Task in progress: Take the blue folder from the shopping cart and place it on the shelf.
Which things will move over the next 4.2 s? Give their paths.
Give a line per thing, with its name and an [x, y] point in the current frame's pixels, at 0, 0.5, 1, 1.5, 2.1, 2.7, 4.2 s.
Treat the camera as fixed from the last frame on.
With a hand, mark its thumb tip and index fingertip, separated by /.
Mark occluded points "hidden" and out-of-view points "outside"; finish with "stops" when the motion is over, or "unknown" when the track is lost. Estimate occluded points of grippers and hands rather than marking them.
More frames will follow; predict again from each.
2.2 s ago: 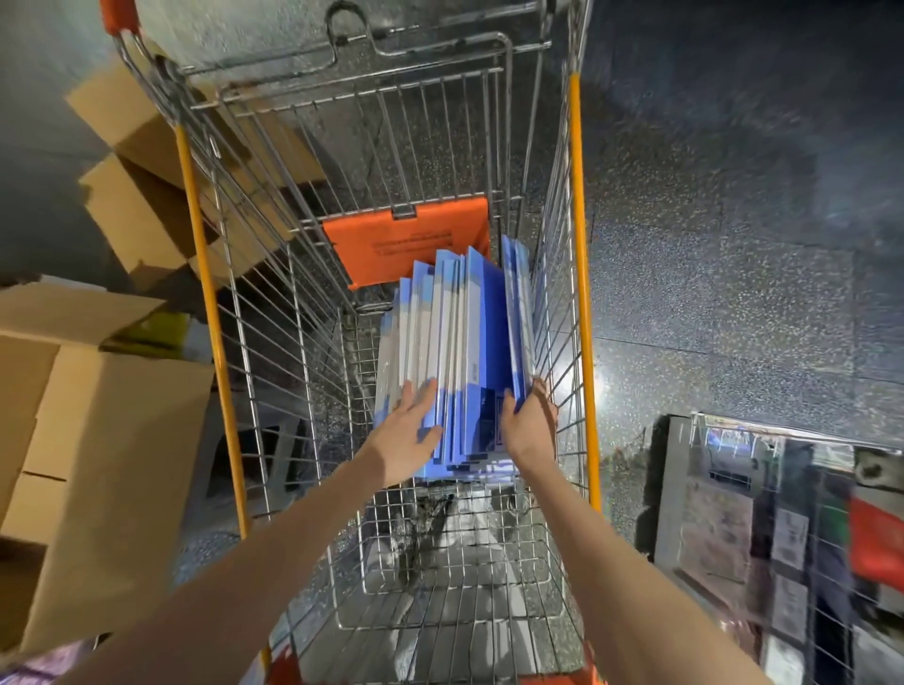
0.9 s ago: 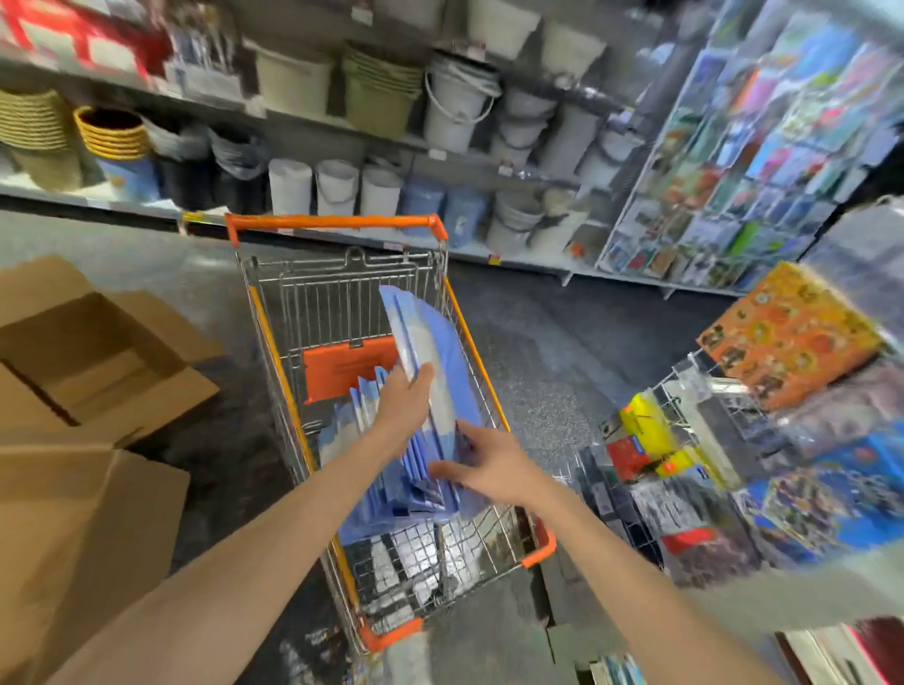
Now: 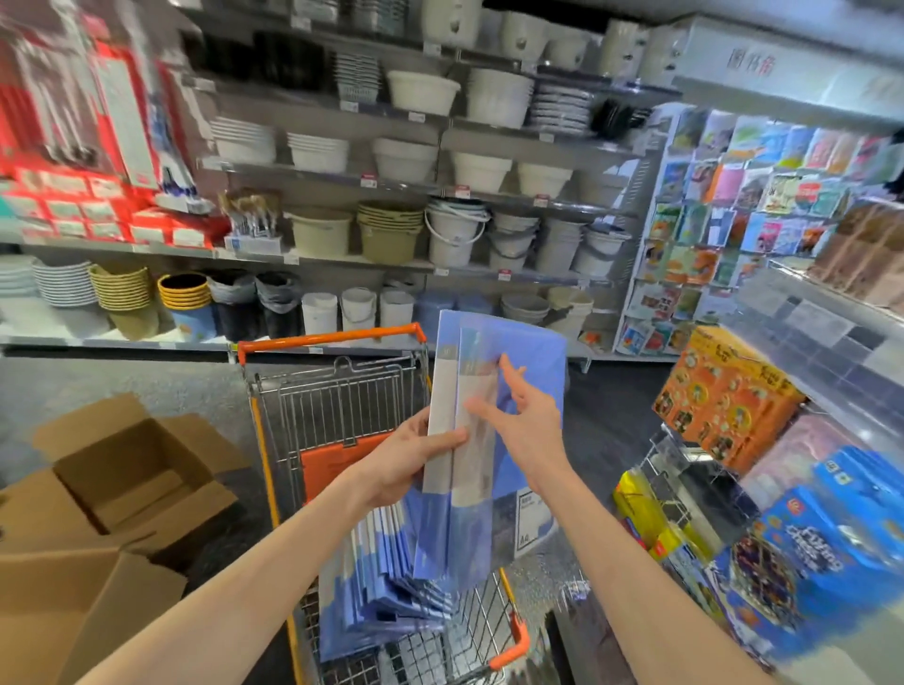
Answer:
pair of blue folders: [487, 445] [493, 426] [503, 340] [623, 302] hidden hidden hidden
left hand: [474, 431]/[472, 413] [501, 414]/[501, 385] [509, 350]/[519, 303] [573, 206]/[573, 253] unknown
right hand: [469, 396]/[504, 353] [451, 347]/[505, 333] [538, 237]/[535, 266] [797, 143]/[776, 157] unknown

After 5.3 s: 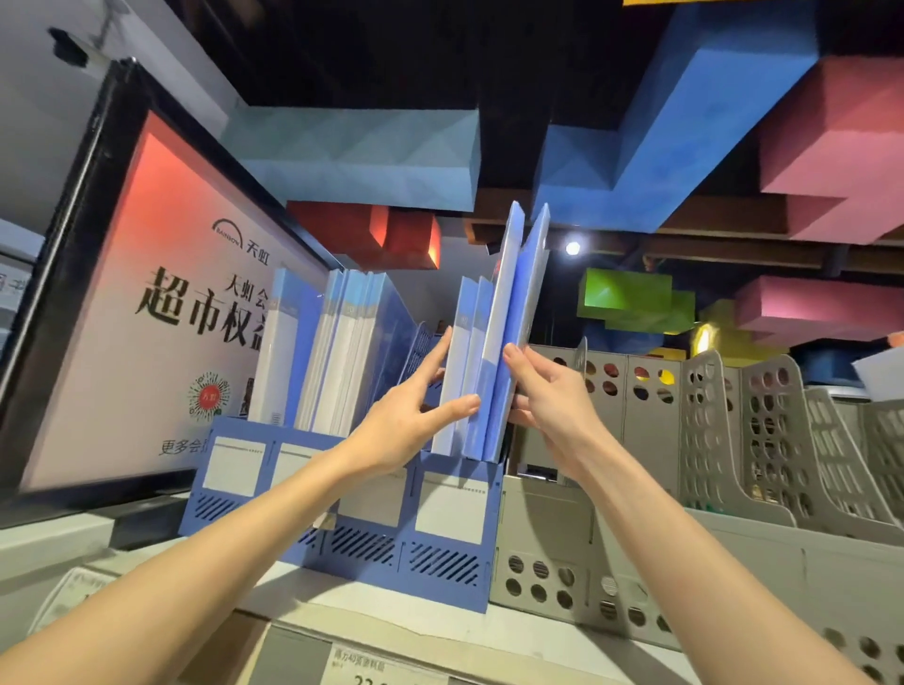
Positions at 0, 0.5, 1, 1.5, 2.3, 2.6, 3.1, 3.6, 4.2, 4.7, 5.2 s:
pair of blue folders: [508, 336] [495, 338] [493, 358] [490, 367] [503, 367] [503, 367] [503, 367] hidden hidden hidden hidden
left hand: [482, 398]/[459, 326] [477, 416]/[450, 332] [477, 431]/[452, 336] [471, 431]/[449, 338] [469, 423]/[448, 357] [404, 410]/[408, 425] unknown
right hand: [507, 351]/[499, 341] [487, 372]/[497, 352] [482, 419]/[486, 399] [483, 385]/[496, 373] [489, 402]/[499, 400] [479, 406]/[458, 436] unknown

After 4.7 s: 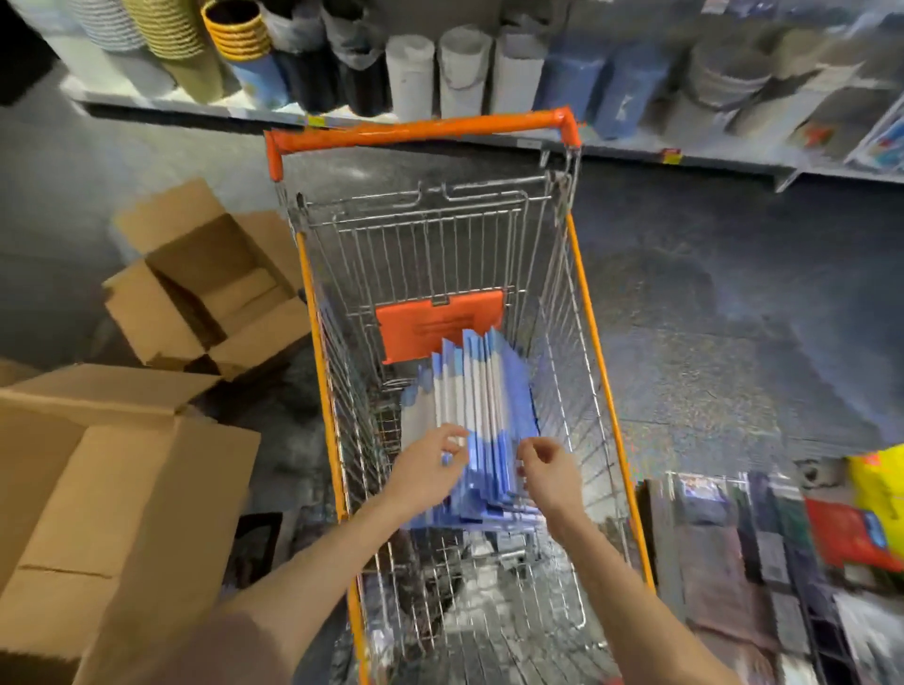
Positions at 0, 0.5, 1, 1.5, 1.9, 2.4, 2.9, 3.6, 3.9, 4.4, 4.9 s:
pair of blue folders: [506, 410] [506, 410] [505, 406] [525, 402] [534, 395] [507, 417] [550, 460] outside outside hidden hidden
left hand: [469, 447]/[474, 430] [489, 456]/[483, 429] [488, 463]/[480, 438] [487, 464]/[481, 439] [500, 411]/[492, 404] [496, 393]/[516, 420] [558, 454]/[574, 414] outside unknown
right hand: [523, 446]/[517, 461] [506, 408]/[516, 416] [493, 417]/[509, 410] [525, 413]/[529, 416] [539, 410]/[544, 424] [492, 414]/[479, 451] [581, 433]/[556, 404] unknown

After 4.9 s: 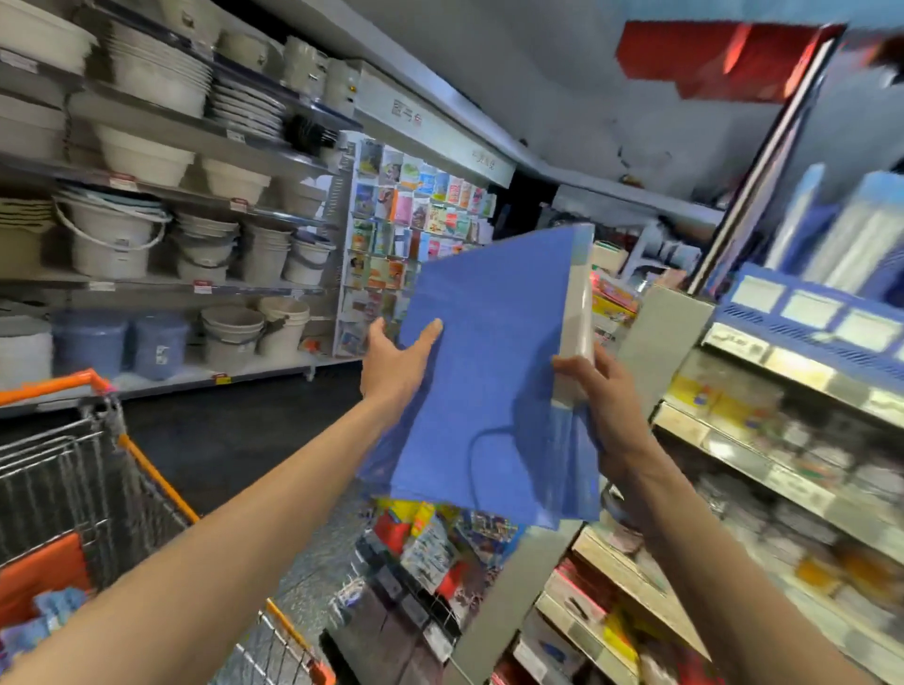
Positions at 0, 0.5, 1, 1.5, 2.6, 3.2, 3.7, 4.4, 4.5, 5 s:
pair of blue folders: [487, 374] [736, 372] outside outside outside outside outside outside outside outside
left hand: [443, 319]/[385, 320] [640, 316]/[609, 344] outside/[877, 337] outside [896, 243]/[887, 200] [894, 243]/[896, 206] [891, 243]/[894, 206] outside/[891, 198] outside/[896, 197] [900, 254]/[896, 206]
right hand: [551, 365]/[549, 349] [844, 343]/[836, 366] outside outside outside outside outside [900, 263]/[903, 257] outside/[894, 264] outside

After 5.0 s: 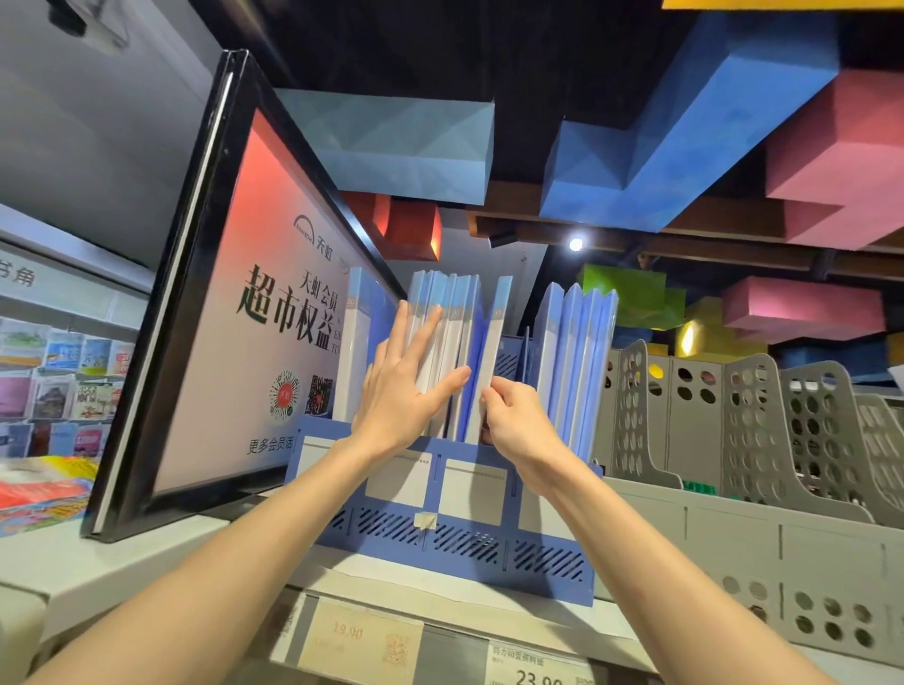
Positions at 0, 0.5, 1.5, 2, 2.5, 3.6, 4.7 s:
pair of blue folders: [486, 360] [462, 359] [589, 406] hidden hidden hidden hidden
left hand: [467, 368]/[440, 305] [463, 372]/[440, 311] outside unknown
right hand: [486, 386]/[486, 410] [464, 388]/[462, 385] outside unknown

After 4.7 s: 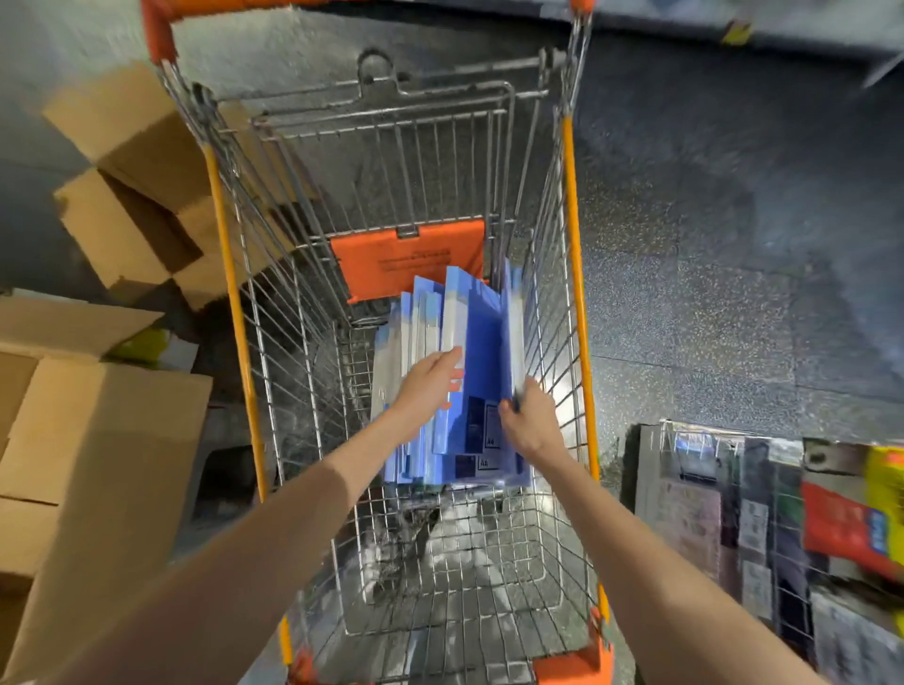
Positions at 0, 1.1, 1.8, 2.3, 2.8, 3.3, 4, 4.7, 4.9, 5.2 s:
pair of blue folders: [487, 367] [385, 531] outside outside outside hidden hidden hidden hidden hidden
left hand: [461, 348]/[463, 356] [254, 580]/[318, 495] outside unknown
right hand: [511, 399]/[516, 395] [275, 619]/[374, 516] unknown

